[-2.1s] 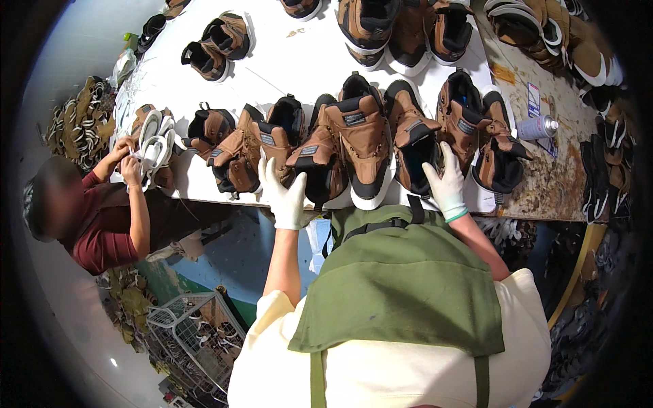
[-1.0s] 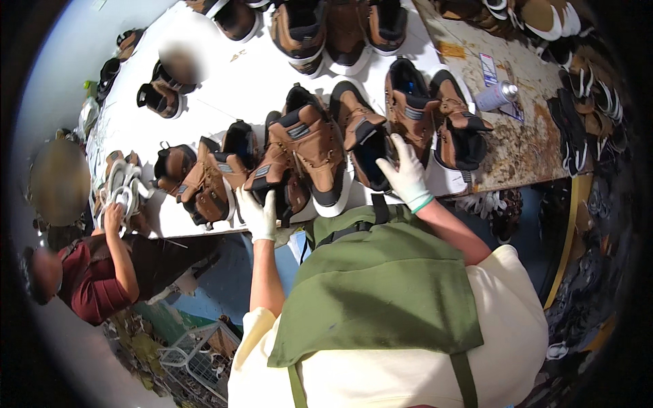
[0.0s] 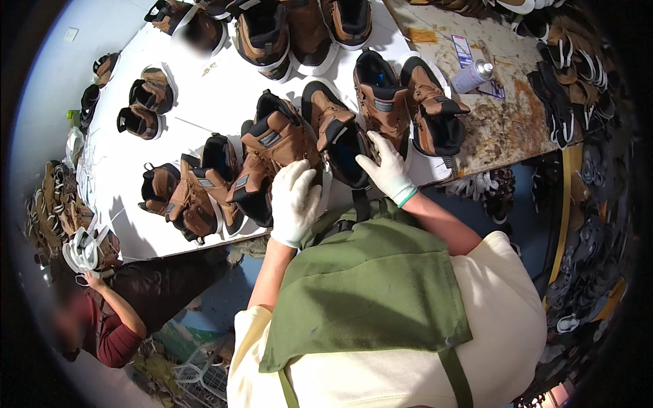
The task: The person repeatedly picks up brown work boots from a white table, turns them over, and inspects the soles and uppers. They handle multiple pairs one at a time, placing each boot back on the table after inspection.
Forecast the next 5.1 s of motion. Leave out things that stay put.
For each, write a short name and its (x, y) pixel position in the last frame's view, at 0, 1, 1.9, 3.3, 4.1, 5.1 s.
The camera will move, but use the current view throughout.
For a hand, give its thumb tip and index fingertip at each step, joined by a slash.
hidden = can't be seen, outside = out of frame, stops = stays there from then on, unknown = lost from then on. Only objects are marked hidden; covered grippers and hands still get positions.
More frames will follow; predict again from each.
left hand: (316, 187)/(312, 170) (240, 227)/(239, 225) (235, 211)/(221, 201) (252, 216)/(239, 206) (240, 172)/(226, 158) (228, 170)/(204, 160)
right hand: (358, 157)/(370, 132) (357, 167)/(356, 143) (260, 200)/(247, 185) (276, 182)/(264, 170) (289, 176)/(275, 166) (291, 167)/(287, 153)

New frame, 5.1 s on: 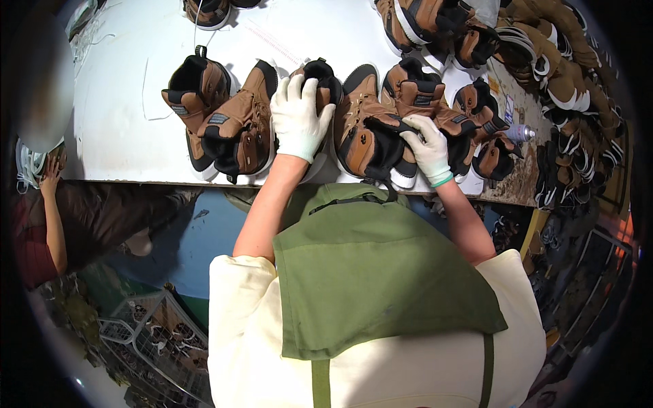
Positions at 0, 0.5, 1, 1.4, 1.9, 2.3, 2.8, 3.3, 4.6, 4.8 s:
brown work boot with black toe and white sole: (414, 100) (414, 100) (414, 100) (414, 100) (414, 100) (414, 100) (419, 120) (410, 107) (388, 120) (386, 118)
right hand: (402, 136)/(406, 121) (394, 138)/(397, 123) (339, 152)/(338, 133) (327, 155)/(329, 133) (307, 166)/(318, 130) (361, 176)/(358, 159) (453, 166)/(457, 156) (445, 173)/(447, 165) (438, 172)/(439, 163) (446, 172)/(451, 163)

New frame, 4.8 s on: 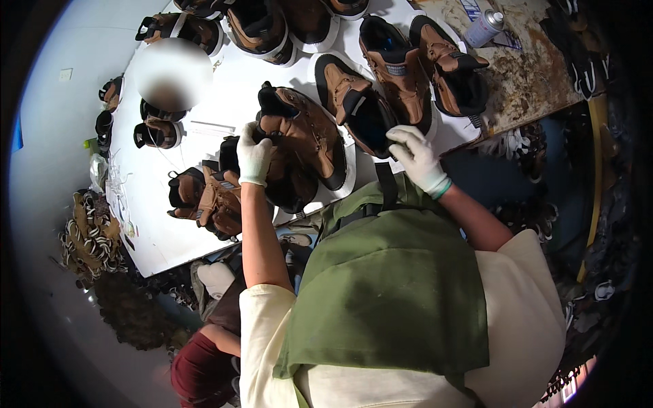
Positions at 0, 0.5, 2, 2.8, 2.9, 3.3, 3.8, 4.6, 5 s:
brown work boot with black toe and white sole: (305, 135) (300, 137) (303, 139) (307, 140) (307, 140) (307, 139) (307, 138) (305, 136) (275, 146)
left hand: (266, 141)/(266, 126) (260, 148)/(259, 132) (260, 153)/(257, 137) (263, 147)/(262, 134) (264, 148)/(262, 134) (265, 149)/(262, 136) (266, 149)/(263, 135) (265, 151)/(262, 137) (217, 178)/(208, 163)
right hand: (392, 148)/(391, 135) (396, 144)/(396, 132) (390, 137)/(395, 119) (398, 137)/(400, 121) (396, 137)/(398, 122) (385, 133)/(391, 115) (380, 132)/(389, 109) (385, 127)/(393, 105) (390, 136)/(398, 113)

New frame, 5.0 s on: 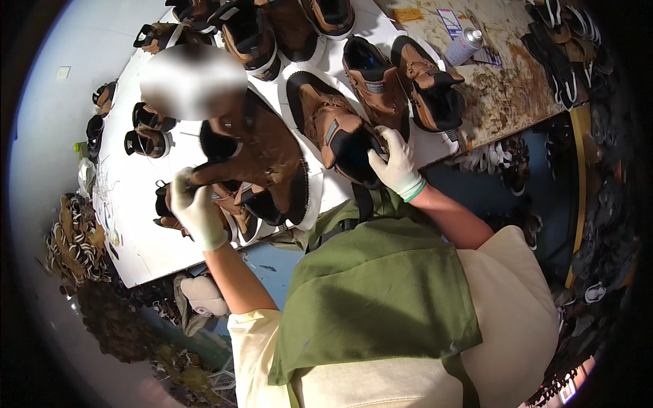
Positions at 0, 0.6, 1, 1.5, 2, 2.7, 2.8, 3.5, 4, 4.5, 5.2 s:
brown work boot with black toe and white sole: (260, 158) (209, 122) (228, 124) (254, 138) (261, 139) (261, 146) (261, 144) (281, 144) (272, 140) (271, 145) (257, 147)
brown work boot with black toe and white sole: (337, 128) (322, 132) (334, 126) (338, 125) (341, 126) (338, 130) stops
left hand: (205, 185)/(197, 171) (153, 182)/(161, 166) (175, 181)/(191, 160) (209, 179)/(222, 162) (236, 186)/(242, 168) (208, 190)/(229, 172) (205, 190)/(226, 173) (231, 185)/(249, 167) (224, 180)/(242, 165) (216, 182)/(238, 166) (192, 192)/(215, 176)
right hand: (369, 151)/(378, 129) (347, 145)/(352, 124) (364, 146)/(372, 126) (370, 146)/(380, 125) (368, 147)/(378, 127) (373, 145)/(378, 132) (382, 143)/(385, 135) (356, 145)/(364, 117) (355, 149)/(368, 122) (349, 149)/(360, 125) (352, 155)/(363, 131)

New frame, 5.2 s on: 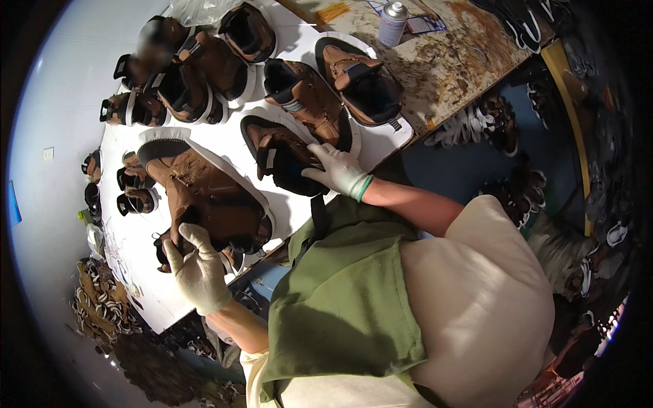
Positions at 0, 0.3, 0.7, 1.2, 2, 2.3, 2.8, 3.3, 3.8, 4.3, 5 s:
brown work boot with black toe and white sole: (206, 194) (209, 188) (188, 185) (173, 188) (160, 186) (172, 186) (168, 187) (160, 196) (161, 192) (160, 189) (170, 193)
left hand: (164, 244)/(178, 227) (169, 234)/(183, 216) (166, 236)/(175, 220) (160, 240)/(163, 224) (153, 233)/(155, 214) (160, 232)/(165, 215) (157, 234)/(165, 218) (141, 257)/(148, 234) (144, 253)/(150, 231) (148, 248)/(152, 226) (132, 254)/(141, 237)
right hand: (304, 173)/(311, 145) (307, 171)/(313, 148) (312, 166)/(317, 144) (319, 159)/(324, 139) (319, 160)/(330, 140) (321, 158)/(330, 147) (315, 157)/(326, 146) (312, 159)/(323, 145) (326, 147)/(336, 132) (371, 111)/(381, 94) (358, 122)/(363, 110)

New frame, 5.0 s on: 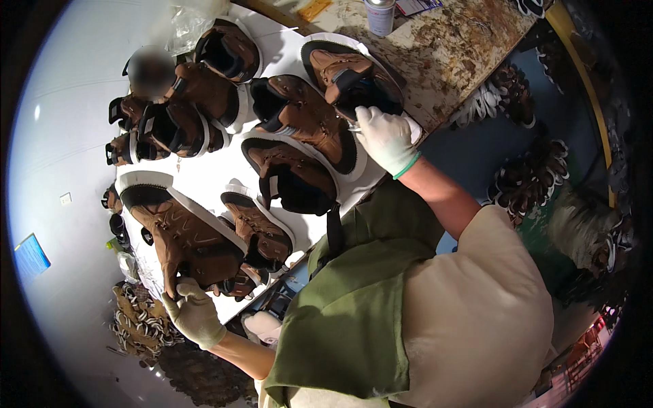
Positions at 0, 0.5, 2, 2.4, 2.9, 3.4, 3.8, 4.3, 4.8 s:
brown work boot with black toe and white sole: (290, 175) (290, 175) (290, 175) (290, 175) (290, 175) (290, 175) (290, 175) (280, 189) (291, 217)
brown work boot with black toe and white sole: (353, 82) (356, 79) (362, 101) stops
left hand: (161, 294)/(166, 279) (170, 298)/(173, 282) (184, 286)/(182, 271) (183, 277)/(183, 259) (183, 264)/(185, 248) (183, 263)/(184, 248) (183, 262)/(184, 245) (181, 263)/(181, 247) (191, 267)/(187, 251)
right hand: (361, 127)/(364, 114) (363, 124)/(364, 116) (288, 72)/(290, 65) (291, 67)/(292, 62) (292, 67)/(288, 63) (287, 66)/(288, 61) (288, 146)/(287, 125) (296, 193)/(296, 166) (295, 194)/(293, 170)

